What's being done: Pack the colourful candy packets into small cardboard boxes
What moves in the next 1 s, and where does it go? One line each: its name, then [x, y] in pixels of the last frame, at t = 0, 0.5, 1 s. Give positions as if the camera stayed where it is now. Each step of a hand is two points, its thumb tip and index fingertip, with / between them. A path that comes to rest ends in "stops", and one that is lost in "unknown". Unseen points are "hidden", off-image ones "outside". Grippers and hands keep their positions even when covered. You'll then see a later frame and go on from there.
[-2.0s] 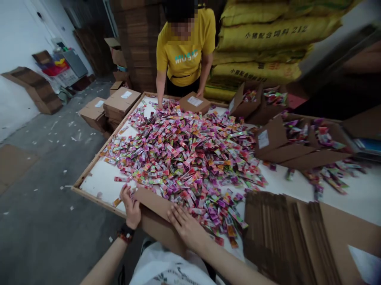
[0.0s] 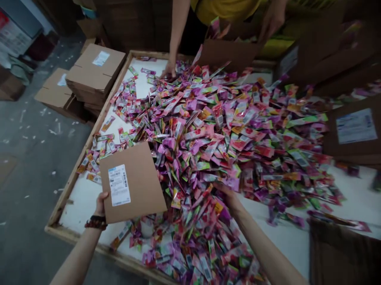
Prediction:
handful of colourful candy packets: [219, 190] [183, 172] [206, 178]
left hand: [108, 194]/[115, 186] [112, 201]/[120, 191] [111, 202]/[118, 197]
right hand: [212, 181]/[210, 182] [177, 177]/[185, 177] [204, 189]/[204, 174]

